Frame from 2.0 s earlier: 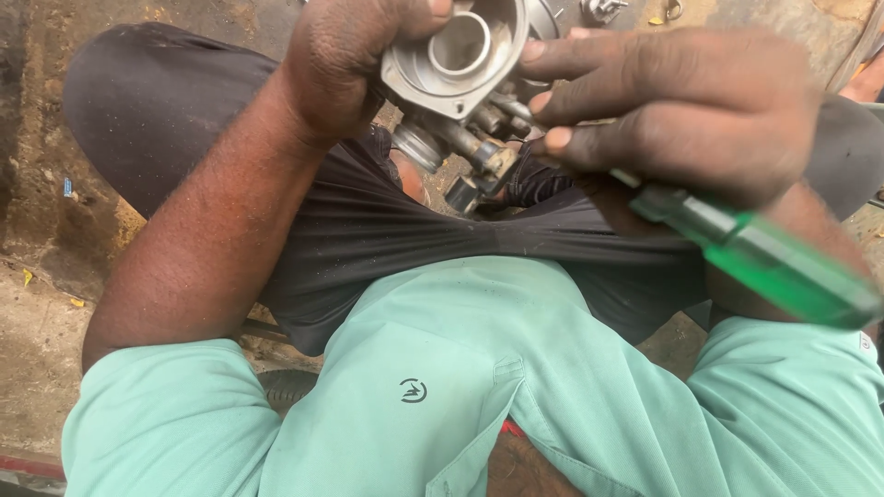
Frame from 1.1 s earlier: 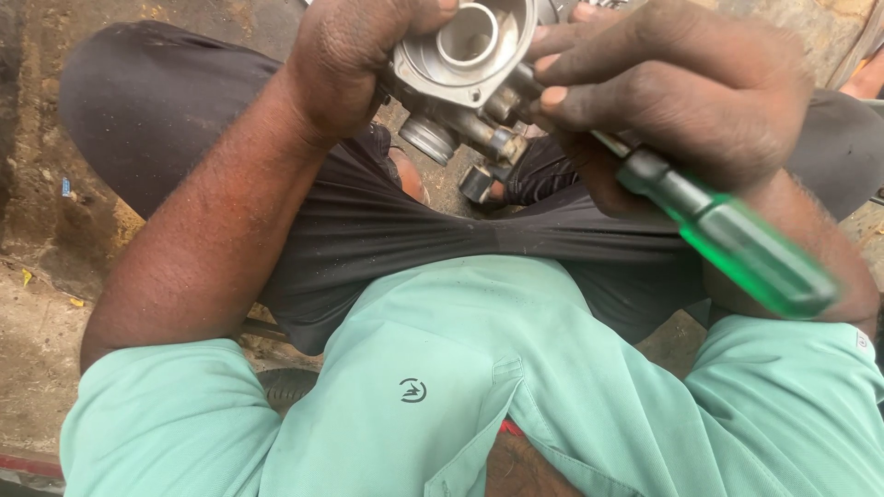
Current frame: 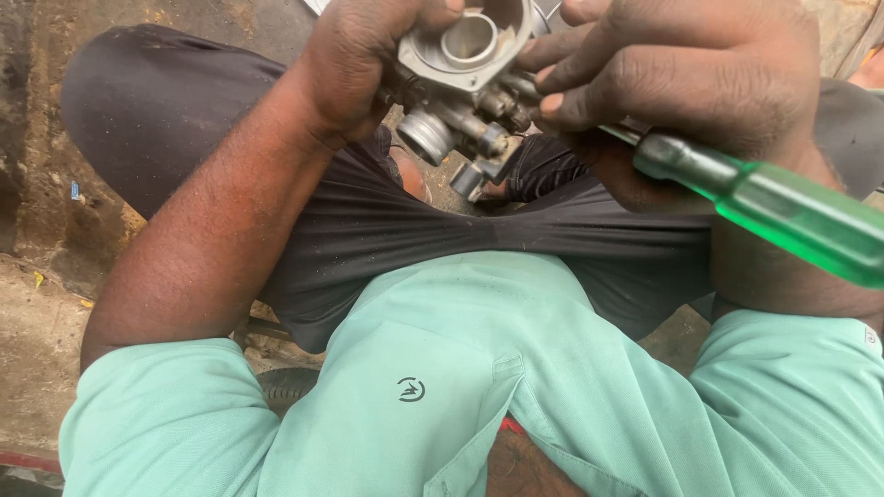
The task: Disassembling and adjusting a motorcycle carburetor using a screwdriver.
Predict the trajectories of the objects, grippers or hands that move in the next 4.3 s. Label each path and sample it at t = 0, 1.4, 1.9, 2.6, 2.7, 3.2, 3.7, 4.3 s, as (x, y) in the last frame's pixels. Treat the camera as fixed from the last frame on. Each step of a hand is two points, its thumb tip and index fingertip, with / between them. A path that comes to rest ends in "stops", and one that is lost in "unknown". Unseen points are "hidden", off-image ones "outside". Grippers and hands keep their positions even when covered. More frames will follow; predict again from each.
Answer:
metal carburetor: (467, 80) (462, 73) (462, 51) (464, 37) (462, 37) (468, 41) (457, 37) (460, 35)
green-handled screwdriver: (698, 167) (746, 148) (741, 173) (717, 154) (722, 134) (716, 120) (711, 78) (728, 41)
left hand: (446, 11)/(470, 25) (421, 12)/(443, 36) outside/(414, 2) (430, 42)/outside (431, 43)/outside (443, 48)/outside (428, 39)/outside (425, 29)/outside
right hand: (550, 118)/(573, 116) (585, 108)/(609, 89) (601, 123)/(613, 107) (585, 110)/(599, 89) (596, 91)/(607, 67) (593, 72)/(600, 55) (572, 51)/(574, 47) (600, 39)/(588, 32)

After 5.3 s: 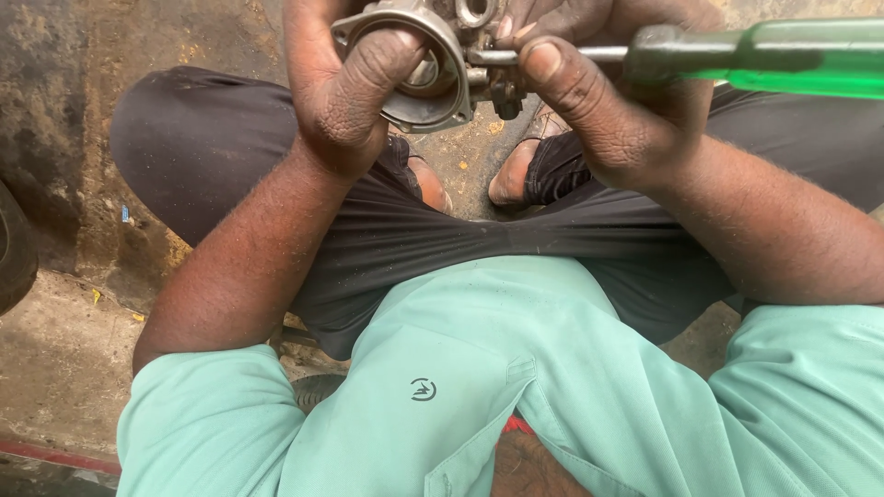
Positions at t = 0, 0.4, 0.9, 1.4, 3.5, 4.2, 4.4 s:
metal carburetor: (435, 52) (439, 58) (436, 51) (440, 57) (480, 146) (474, 156) (470, 148)
green-handled screwdriver: (677, 57) (664, 100) (623, 122) (674, 70) hidden (638, 58) (635, 42)
left hand: (399, 50)/outside (399, 52)/outside (401, 40)/outside (395, 51)/outside (455, 172)/(476, 78) (478, 139)/(491, 64) (466, 124)/(486, 53)
right hand: (541, 59)/(540, 49) (523, 85)/(535, 74) (494, 85)/(515, 72) (530, 71)/(535, 58) unknown

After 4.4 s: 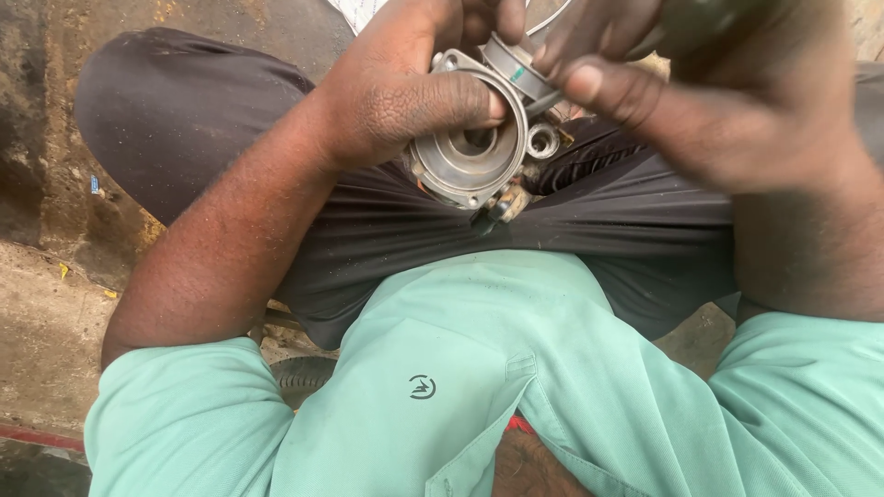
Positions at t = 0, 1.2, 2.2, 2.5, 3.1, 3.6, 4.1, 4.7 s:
metal carburetor: (490, 131) (487, 121) (488, 89) (494, 78) (490, 76) (501, 100) (503, 110) (500, 116)
green-handled screwdriver: (698, 21) (689, 83) (726, 86) (727, 74) (693, 58) (651, 25) (682, 55) (716, 60)
left hand: (489, 105)/(514, 25) (484, 101)/(515, 32) (470, 75)/outside (476, 86)/outside (478, 84)/outside (491, 91)/outside (501, 101)/outside (489, 102)/outside
right hand: (580, 82)/(624, 62) (563, 94)/(608, 86) (566, 70)/(612, 66) (581, 70)/(621, 84) (569, 61)/(602, 76) (585, 67)/(613, 73) (586, 97)/(647, 95) (593, 107)/(627, 106)

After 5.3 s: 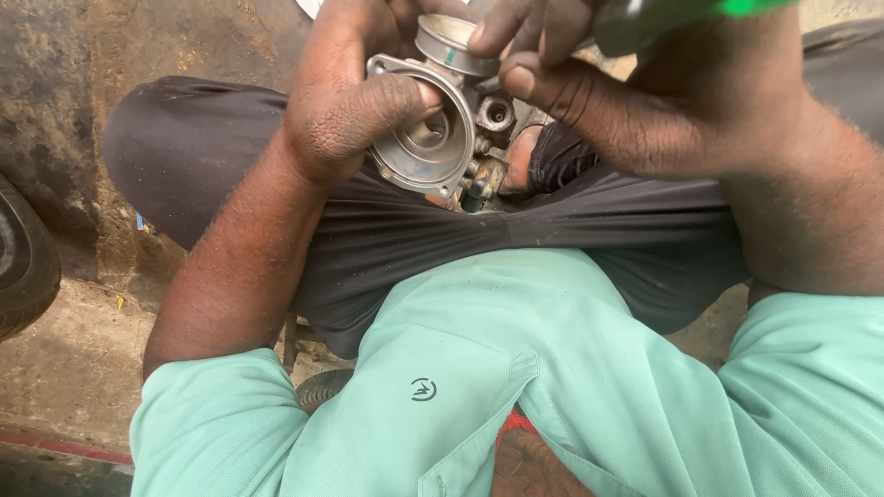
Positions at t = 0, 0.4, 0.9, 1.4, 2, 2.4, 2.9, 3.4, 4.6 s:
metal carburetor: (445, 110) (447, 107) (399, 41) (405, 48) (410, 51) (415, 57) (419, 61) stops
green-handled screwdriver: (635, 19) (640, 19) (540, 184) (546, 185) (560, 177) (589, 172) (592, 189) (594, 188) (560, 201)
left hand: (423, 102)/outside (427, 97)/outside (378, 65)/outside (385, 72)/outside (391, 69)/outside (394, 79)/outside (404, 99)/outside (408, 102)/outside (407, 114)/outside
right hand: (535, 82)/(559, 80) (533, 77)/(554, 70) (463, 164)/(481, 97) (454, 127)/(486, 93) (475, 106)/(495, 81) (484, 156)/(513, 82) (483, 188)/(505, 102) (483, 185)/(505, 106) (475, 175)/(495, 109)

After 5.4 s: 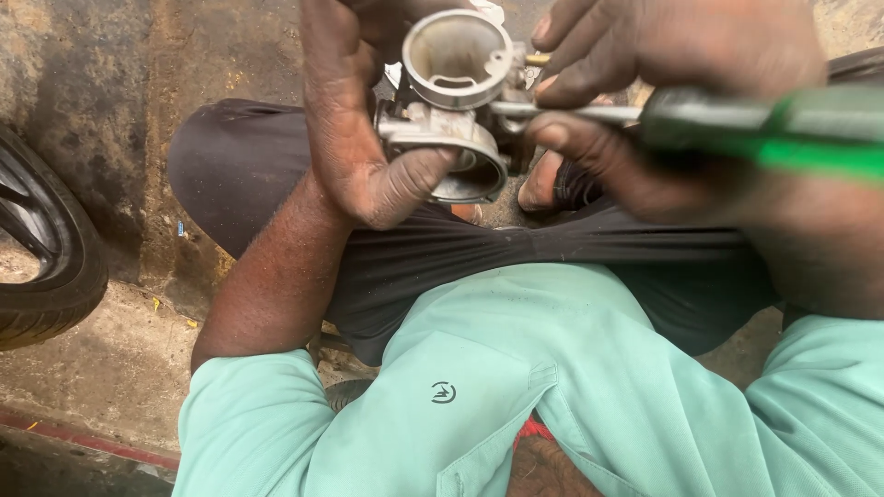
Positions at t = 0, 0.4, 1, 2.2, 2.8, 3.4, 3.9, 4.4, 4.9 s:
metal carburetor: (450, 110) (466, 133) (481, 144) (480, 175) (469, 249) (466, 124) (443, 98) (434, 93) (429, 87)
green-handled screwdriver: (691, 124) (662, 140) (608, 68) (610, 96) (642, 215) (669, 57) (708, 86) (686, 110) (672, 102)
left hand: (450, 149)/outside (469, 170)/outside (475, 140)/outside (459, 170)/(503, 50) (439, 248)/(530, 95) (429, 134)/(462, 23) (386, 83)/(411, 15) (374, 59)/(407, 70) (361, 52)/(390, 57)
right hand: (529, 124)/(565, 110) (550, 154)/(572, 126) (540, 121)/(541, 104) (553, 149)/(535, 130) (582, 275)/(597, 248) (598, 87)/(586, 94) (563, 104)/(578, 95) (544, 111)/(560, 96) (528, 106)/(548, 95)

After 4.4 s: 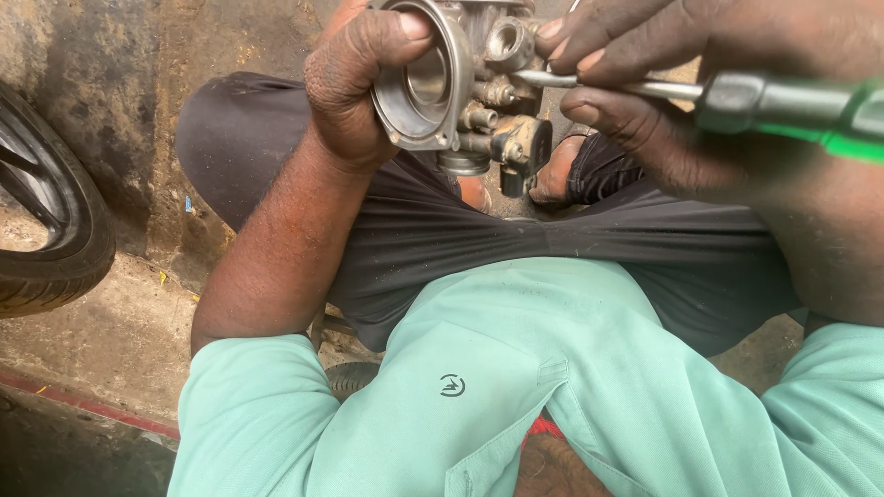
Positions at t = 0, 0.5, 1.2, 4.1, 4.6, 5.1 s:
metal carburetor: (464, 76) (458, 70) (454, 75) (463, 33) hidden hidden
green-handled screwdriver: (739, 104) (724, 95) (740, 99) hidden hidden (727, 3)
left hand: (405, 36)/(437, 50) (391, 29)/(420, 36) (382, 28)/(415, 33) outside unknown
right hand: (583, 99)/(603, 84) (567, 92)/(590, 81) (570, 92)/(600, 76) (562, 44)/(539, 44) unknown

